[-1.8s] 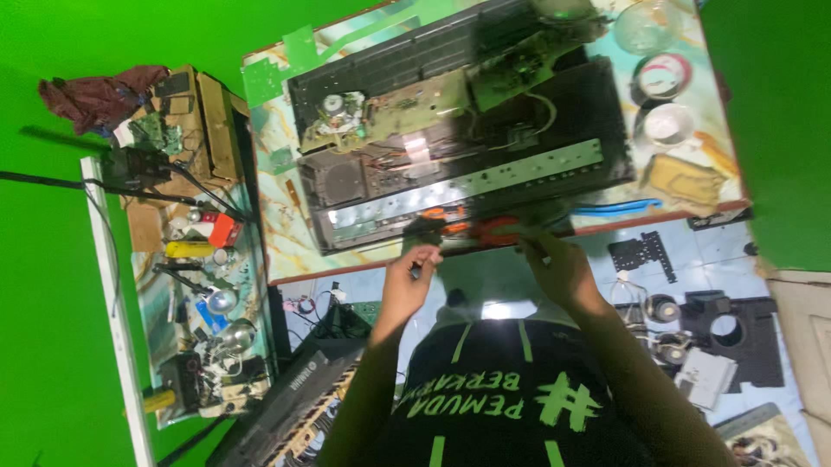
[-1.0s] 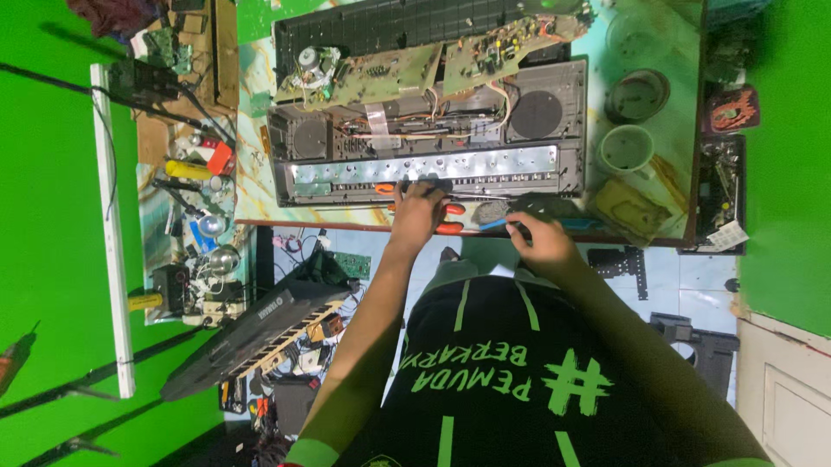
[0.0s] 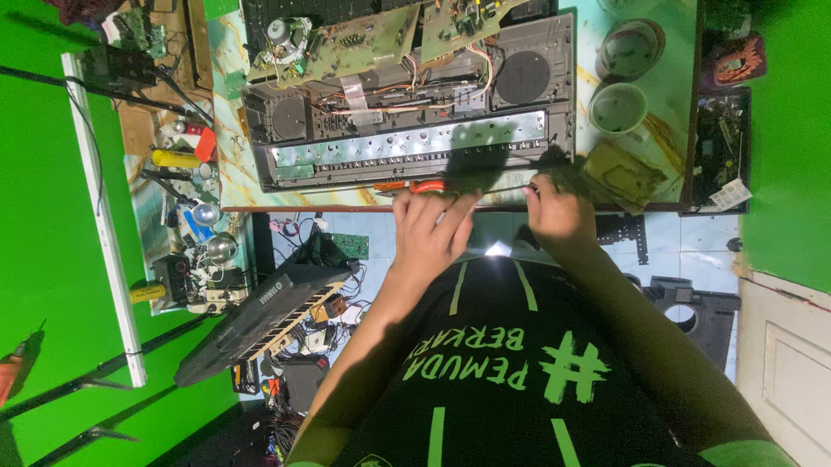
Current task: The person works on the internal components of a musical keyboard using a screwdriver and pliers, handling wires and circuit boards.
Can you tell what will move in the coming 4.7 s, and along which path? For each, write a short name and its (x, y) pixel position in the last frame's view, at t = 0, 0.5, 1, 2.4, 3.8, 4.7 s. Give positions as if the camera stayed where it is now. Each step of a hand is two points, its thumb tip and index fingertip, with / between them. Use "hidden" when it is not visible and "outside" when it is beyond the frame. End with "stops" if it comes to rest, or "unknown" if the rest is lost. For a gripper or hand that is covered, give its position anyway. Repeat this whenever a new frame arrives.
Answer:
long screwdriver with orange and black handle: (448, 189) (529, 197) (323, 347) (95, 344) outside outside
left hand: (469, 211)/(475, 194) (487, 232)/(481, 193) (392, 230)/(392, 214) (268, 275)/(269, 256) (281, 242)/(285, 223) (280, 241)/(279, 215)
right hand: (529, 195)/(535, 190) (508, 211)/(506, 215) (442, 231)/(436, 228) (349, 243)/(352, 234) (302, 238)/(306, 229) (289, 237)/(296, 234)

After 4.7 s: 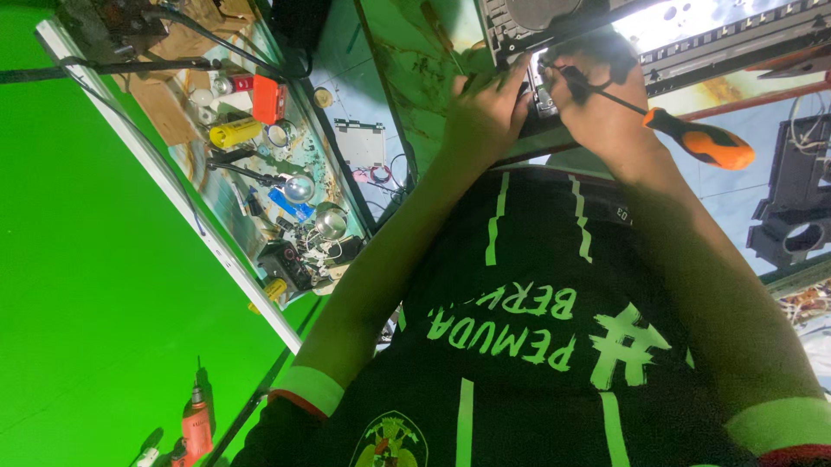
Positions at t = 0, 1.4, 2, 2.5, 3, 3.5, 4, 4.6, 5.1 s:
long screwdriver with orange and black handle: (660, 121) (711, 166) (680, 168) (697, 178) (768, 81) (763, 49) outside (609, 10) outside
left hand: (528, 93)/(526, 52) (517, 104)/(518, 86) (516, 116)/(531, 54) (517, 111)/(533, 58) (577, 72)/(587, 29) (589, 71)/(591, 23) (590, 44)/(582, 16) outside (614, 3)/outside
right hand: (559, 76)/(567, 69) (576, 97)/(582, 97) (568, 92)/(575, 88) (597, 83)/(607, 71) (629, 35)/(634, 36) (617, 17)/(621, 11) (601, 17)/(599, 11) (587, 34)/(582, 11) (606, 17)/outside

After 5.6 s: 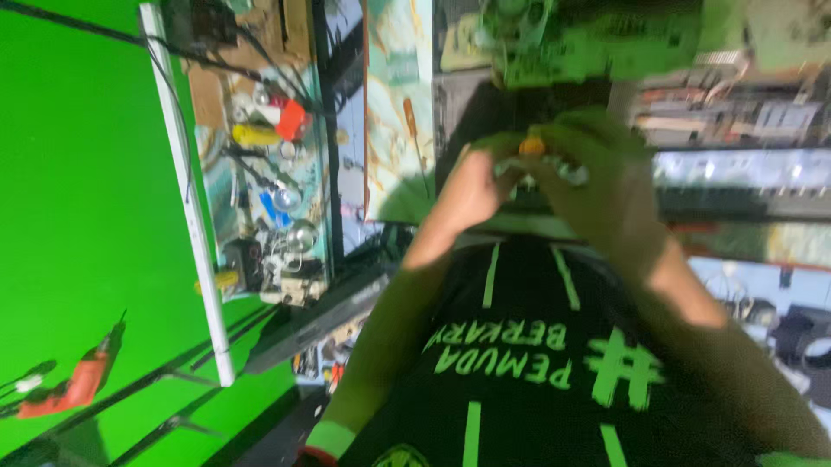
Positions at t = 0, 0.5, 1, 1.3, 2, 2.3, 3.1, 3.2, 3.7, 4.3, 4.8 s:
long screwdriver with orange and black handle: (531, 147) (514, 148) (493, 152) (515, 141) (531, 106) (551, 108) (563, 95) (551, 109) (543, 124) (510, 118) (507, 111)
left hand: (523, 171)/(531, 140) (501, 169)/(515, 159) (490, 169)/(494, 151) (504, 172)/(513, 158) (534, 130)/(536, 111) (554, 130)/(558, 117) (562, 120)/(559, 88) (556, 129)/(559, 96) (532, 144)/(540, 115) (526, 132)/(521, 117) (516, 121)/(505, 104)
right hand: (519, 151)/(534, 123) (503, 162)/(505, 139) (493, 167)/(479, 136) (496, 147)/(500, 126) (534, 125)/(541, 96) (553, 122)/(556, 107) (559, 104)/(563, 89) (548, 116)/(543, 94) (520, 133)/(514, 95) (525, 123)/(505, 108) (505, 119)/(486, 96)

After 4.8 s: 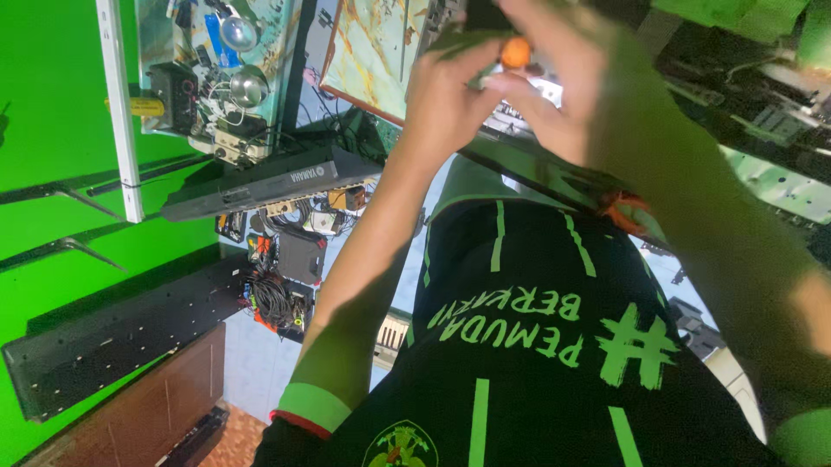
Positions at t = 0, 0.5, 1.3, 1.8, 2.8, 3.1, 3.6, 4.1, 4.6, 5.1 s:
long screwdriver with orange and black handle: (515, 53) (507, 63) (500, 59) (484, 49) (503, 59) (489, 63) (493, 58) (502, 58) (523, 58) (500, 45)
left hand: (520, 67)/(516, 40) (503, 82)/(503, 65) (502, 71)/(498, 61) (489, 76)/(495, 30) (499, 94)/(501, 63) (495, 86)/(490, 35) (498, 80)/(502, 50) (504, 78)/(495, 39) (508, 82)/(508, 53) (505, 72)/(507, 41)
right hand: (510, 68)/(498, 25) (471, 62)/(467, 16) (483, 46)/(476, 17) (475, 72)/(480, 30) (481, 82)/(494, 53) (483, 89)/(502, 50) (486, 83)/(477, 38) (481, 79)/(487, 11) (486, 53)/outside (508, 75)/(498, 4)

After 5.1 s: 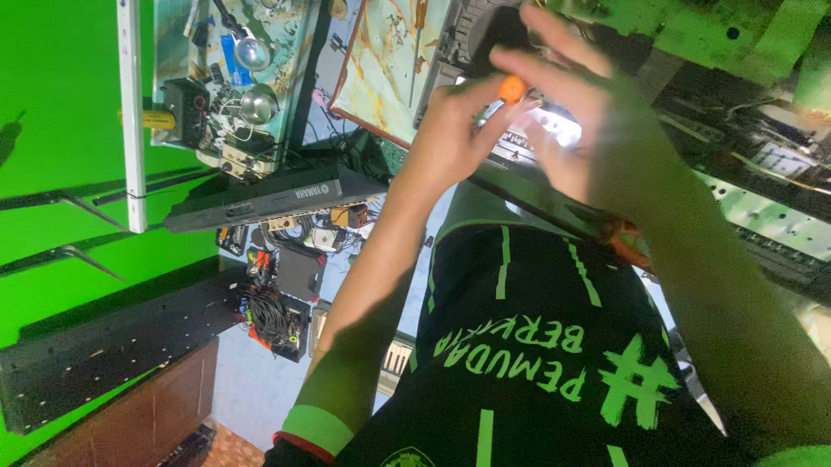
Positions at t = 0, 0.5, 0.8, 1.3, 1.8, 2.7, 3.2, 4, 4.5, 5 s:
long screwdriver with orange and black handle: (512, 90) (530, 76) (520, 82) (630, 125) (678, 147) (673, 154) (668, 161) (596, 130) (587, 147) (612, 184)
left hand: (516, 114)/(517, 86) (516, 106)/(508, 68) (510, 103)/(516, 67) (603, 145)/(610, 107) (506, 111)/(496, 94) (510, 113)/(498, 105) (511, 114)/(499, 105) (517, 116)/(507, 109) (561, 165)/(570, 156) (580, 196)/(616, 163)
right hand: (523, 122)/(517, 62) (509, 93)/(527, 54) (510, 112)/(519, 60) (530, 140)/(533, 112) (574, 120)/(561, 117) (570, 128)/(562, 123) (569, 131)/(563, 127) (542, 123)/(544, 123) (593, 119)/(582, 110) (600, 205)/(618, 178)

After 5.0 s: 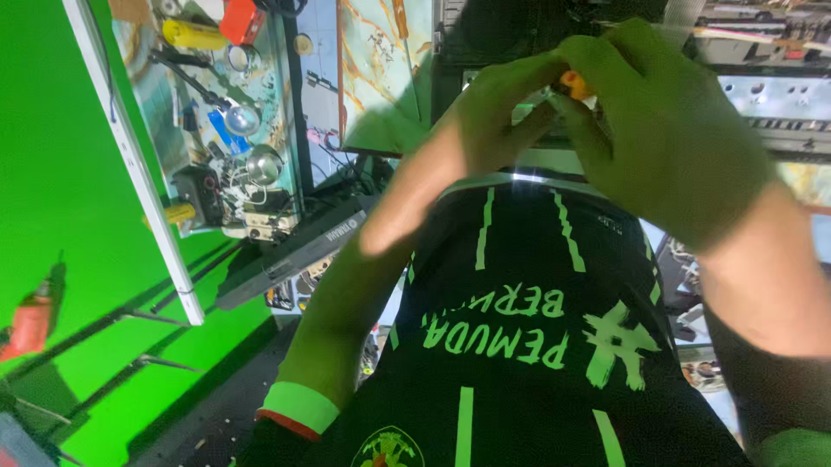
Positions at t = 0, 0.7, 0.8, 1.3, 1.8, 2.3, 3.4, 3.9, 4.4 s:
long screwdriver with orange and black handle: (574, 84) (576, 92) (575, 95) (571, 110) (603, 79) (630, 67) (641, 83) (698, 102) (562, 66)
left hand: (557, 116)/(579, 67) (581, 118)/(606, 86) (577, 106)/(601, 72) (559, 132)/(576, 98) (579, 114)/(599, 78) (577, 89)/(589, 59) (532, 93)/(523, 76) (546, 93)/(544, 76) (534, 122)/(535, 104)
right hand: (555, 101)/(563, 66) (565, 123)/(585, 91) (560, 131)/(576, 100) (553, 116)/(558, 87) (568, 112)/(592, 90) (615, 85)/(623, 70) (596, 77)/(578, 91) (672, 145)/(666, 150) (647, 114)/(648, 88)

